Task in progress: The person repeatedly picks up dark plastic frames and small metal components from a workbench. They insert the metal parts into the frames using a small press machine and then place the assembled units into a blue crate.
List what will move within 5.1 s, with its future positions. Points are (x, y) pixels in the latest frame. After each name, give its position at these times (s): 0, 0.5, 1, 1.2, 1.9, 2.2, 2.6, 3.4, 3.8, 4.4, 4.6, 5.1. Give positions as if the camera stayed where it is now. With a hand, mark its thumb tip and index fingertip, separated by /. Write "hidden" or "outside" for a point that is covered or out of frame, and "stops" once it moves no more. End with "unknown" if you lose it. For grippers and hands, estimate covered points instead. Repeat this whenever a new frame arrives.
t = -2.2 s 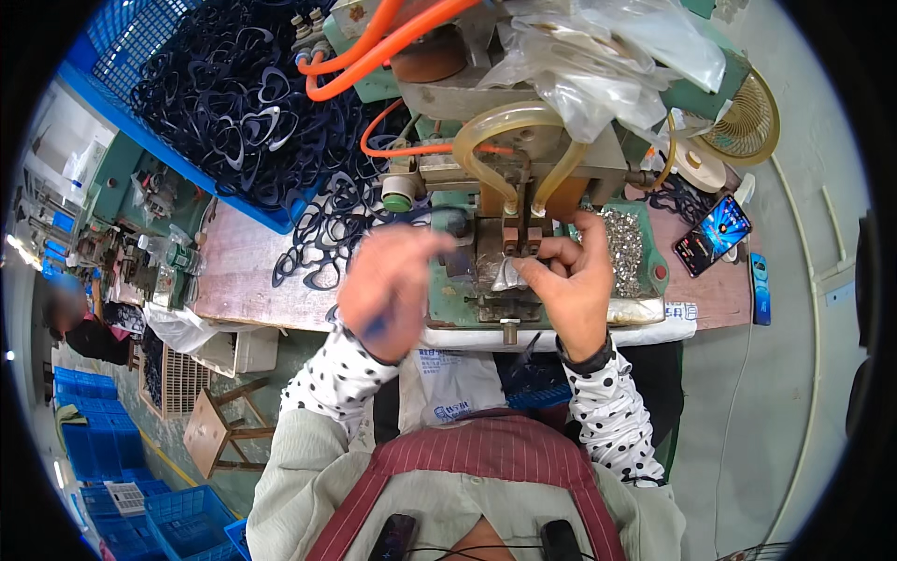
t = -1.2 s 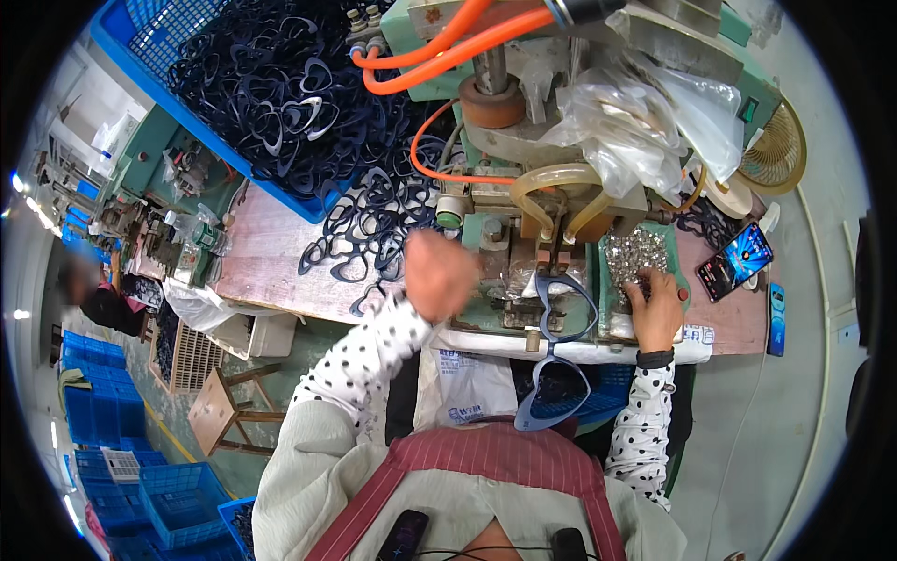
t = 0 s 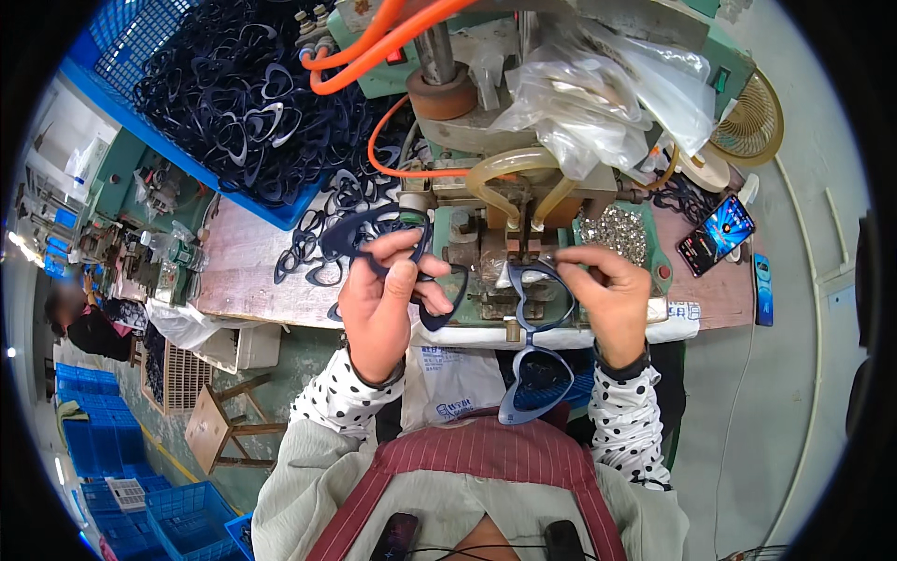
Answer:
navy heart-shaped glasses frame: (399, 259) (501, 346) (529, 341) (525, 346) (533, 347) (533, 347) (533, 347) hidden hidden hidden hidden hidden
navy heart-shaped glasses frame: hidden hidden hidden hidden (358, 286) (357, 295) (519, 335) (534, 339) stops
navy heart-shaped glasses frame: hidden hidden hidden hidden hidden hidden hidden hidden hidden hidden (327, 240) (463, 305)
left hand: (402, 261)/(412, 232) (494, 322)/(528, 314) (527, 313)/(550, 302) (528, 311)/(550, 300) (386, 261)/(377, 267) (387, 267)/(388, 252) (531, 348)/(547, 332) (535, 353)/(563, 345) (538, 352)/(564, 344) (324, 251)/(318, 241) (336, 245)/(336, 233) (468, 311)/(484, 301)
right hand: (566, 269)/(564, 254) (531, 255)/(559, 218) (612, 272)/(622, 253) (613, 264)/(621, 258) (620, 249)/(622, 242) (618, 253)/(616, 243) (550, 267)/(563, 238) (632, 256)/(641, 240) (627, 262)/(632, 257) (631, 264)/(633, 255) (620, 258)/(621, 250) (562, 269)/(559, 251)

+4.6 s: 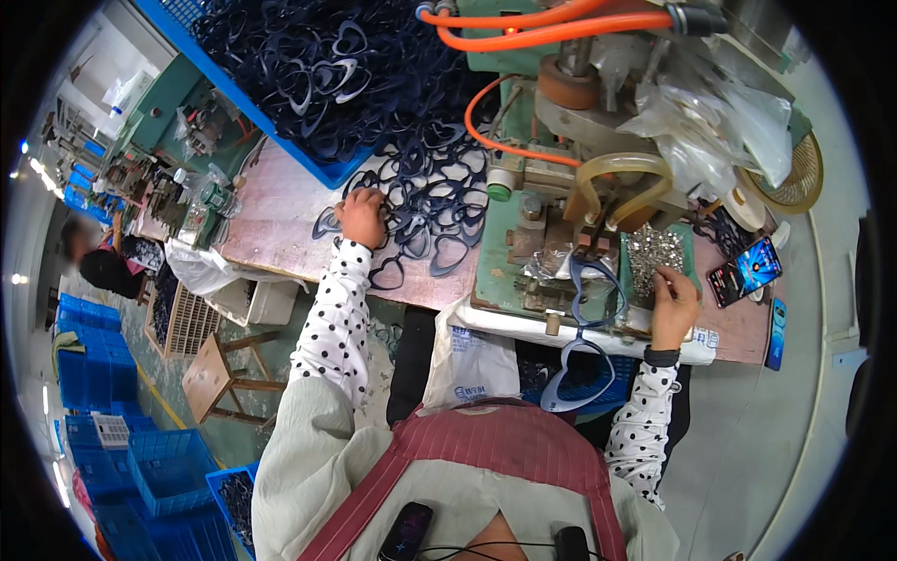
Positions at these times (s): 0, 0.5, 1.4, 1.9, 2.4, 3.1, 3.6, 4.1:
navy heart-shaped glasses frame: (371, 205) (515, 291) (572, 334) (582, 335) (582, 335) (582, 335) hidden hidden
navy heart-shaped glasses frame: hidden hidden hidden hidden (414, 193) (566, 327) (571, 360) (578, 334)
left hand: (381, 212)/(384, 199) (523, 297)/(544, 290) (576, 346)/(606, 346) (540, 324)/(552, 294) (434, 188)/(423, 189) (576, 333)/(598, 321) (572, 369)/(598, 368) (575, 343)/(606, 345)
right hand: (657, 277)/(660, 269) (614, 275)/(615, 257) (665, 284)/(677, 273) (667, 276)/(669, 276) (674, 280)/(676, 275) (605, 272)/(614, 243) (595, 252)/(629, 218) (650, 287)/(661, 274)

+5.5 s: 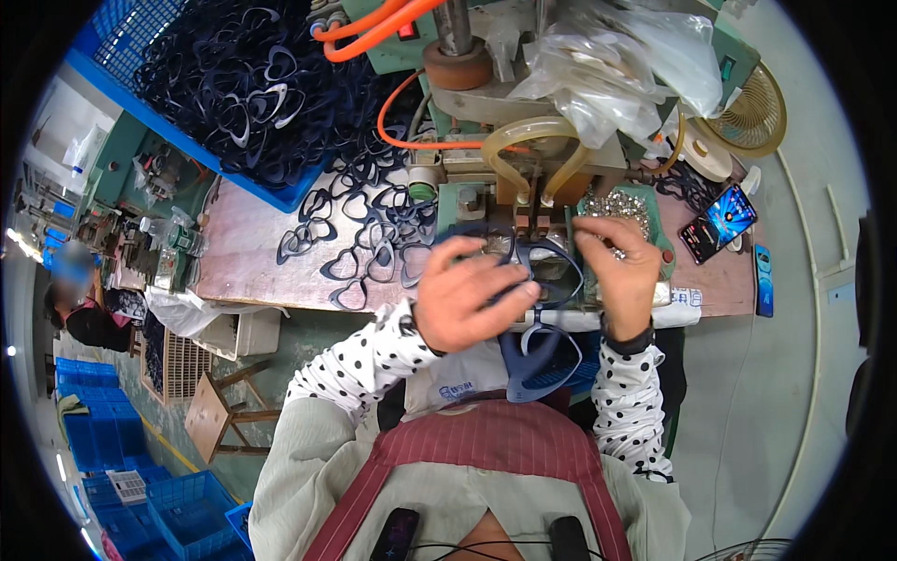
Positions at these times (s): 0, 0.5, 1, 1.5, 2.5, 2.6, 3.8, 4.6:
navy heart-shaped glasses frame: (498, 296) (527, 348) (534, 320) (540, 317) (540, 317) (540, 317) hidden hidden
navy heart-shaped glasses frame: (360, 279) (360, 279) (360, 279) (360, 279) (368, 277) (364, 281) (538, 319) (548, 321)
navy heart-shaped glasses frame: (304, 227) (304, 227) (304, 227) (304, 227) (304, 227) (304, 227) (304, 227) (326, 218)
left hand: (505, 295)/(528, 284) (536, 348)/(560, 342) (546, 332)/(567, 325) (429, 290)/(425, 263) (365, 259)/(347, 271) (368, 257)/(349, 270) (550, 346)/(572, 312) (345, 206)/(339, 203)
right hand: (582, 240)/(580, 221) (533, 236)/(563, 199) (637, 252)/(645, 240) (643, 245)/(644, 241) (583, 244)/(581, 228) (576, 245)/(574, 227) (618, 251)/(628, 241) (644, 238)/(646, 230)

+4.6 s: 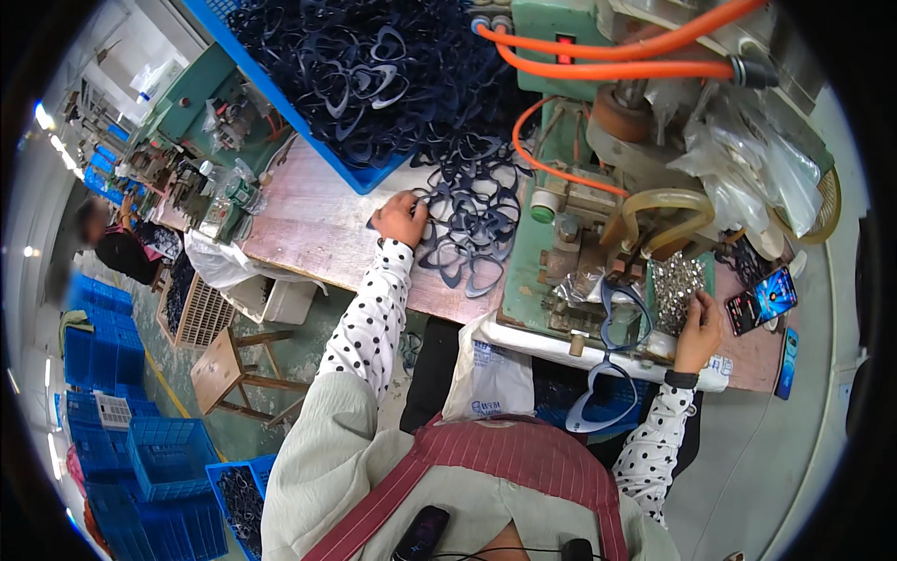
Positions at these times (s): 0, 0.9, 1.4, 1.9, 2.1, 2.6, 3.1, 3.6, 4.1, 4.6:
navy heart-shaped glasses frame: (397, 209) (592, 352) (600, 356) (601, 358) (601, 357) (601, 357) (601, 357) hidden hidden hidden
navy heart-shaped glasses frame: hidden hidden hidden hidden hidden (430, 226) (576, 323) (596, 382) (602, 356) (604, 356)
left hand: (419, 202)/(413, 198) (603, 376)/(624, 356) (604, 371)/(626, 368) (599, 366)/(622, 367) (530, 318)/(547, 314) (444, 237)/(453, 230) (589, 343)/(606, 324) (599, 395)/(618, 381) (606, 371)/(626, 368) (553, 313)/(573, 305)
right hand: (696, 299)/(699, 292) (623, 286)/(647, 257) (688, 285)/(710, 269) (680, 307)/(685, 303) (688, 303)/(688, 300) (688, 305)/(690, 299) (646, 292)/(648, 275) (617, 277)/(642, 251) (684, 308)/(694, 295) (685, 306)/(688, 304)

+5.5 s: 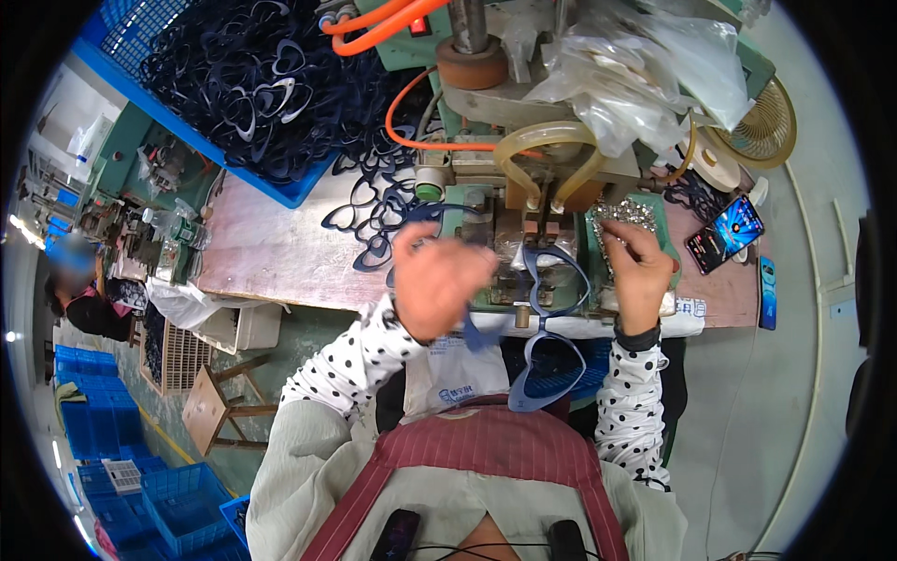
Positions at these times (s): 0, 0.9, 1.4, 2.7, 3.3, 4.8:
navy heart-shaped glasses frame: (455, 273) (537, 326) (546, 325) (542, 325) hidden hidden
navy heart-shaped glasses frame: hidden hidden hidden (401, 242) (505, 318) (545, 325)
left hand: (469, 270)/(487, 252) (549, 347)/(573, 343) (545, 350)/(573, 338) (396, 231)/(402, 227) (489, 288)/(505, 279) (498, 315)/(506, 314)
right hand: (609, 240)/(608, 225) (614, 230)/(637, 205) (633, 256)/(637, 251) (601, 246)/(599, 232) (537, 239)/(571, 205) (626, 256)/(644, 240)

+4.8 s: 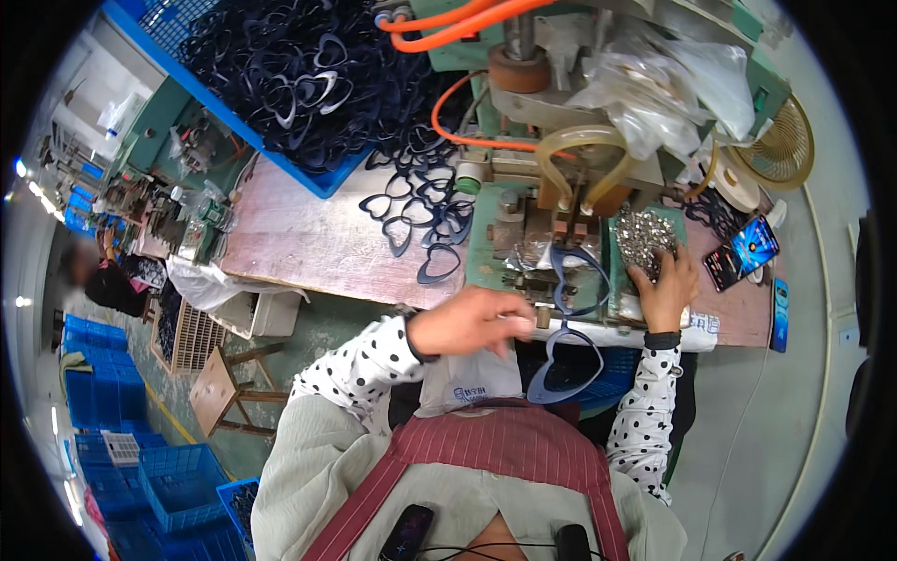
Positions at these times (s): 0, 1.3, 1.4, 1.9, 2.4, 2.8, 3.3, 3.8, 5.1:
navy heart-shaped glasses frame: hidden (432, 231) (452, 243) (560, 325) (561, 326) (566, 326) (566, 326) (566, 326) hidden
navy heart-shaped glasses frame: hidden hidden hidden hidden hidden (419, 192) (384, 197) (545, 323) (561, 326)
left hand: (518, 314)/(525, 315) (436, 206)/(439, 197) (455, 228)/(459, 207) (566, 342)/(588, 323) (552, 350)/(573, 321) (438, 195)/(416, 206) (397, 189)/(392, 189) (565, 334)/(590, 313) (492, 245)/(486, 221)
right hand: (643, 268)/(662, 253) (581, 252)/(593, 226) (573, 247)/(597, 217) (659, 249)/(676, 232) (655, 265)/(659, 263) (663, 262)/(664, 257) (652, 259)/(653, 247) (581, 254)/(600, 224) (656, 260)/(660, 257)

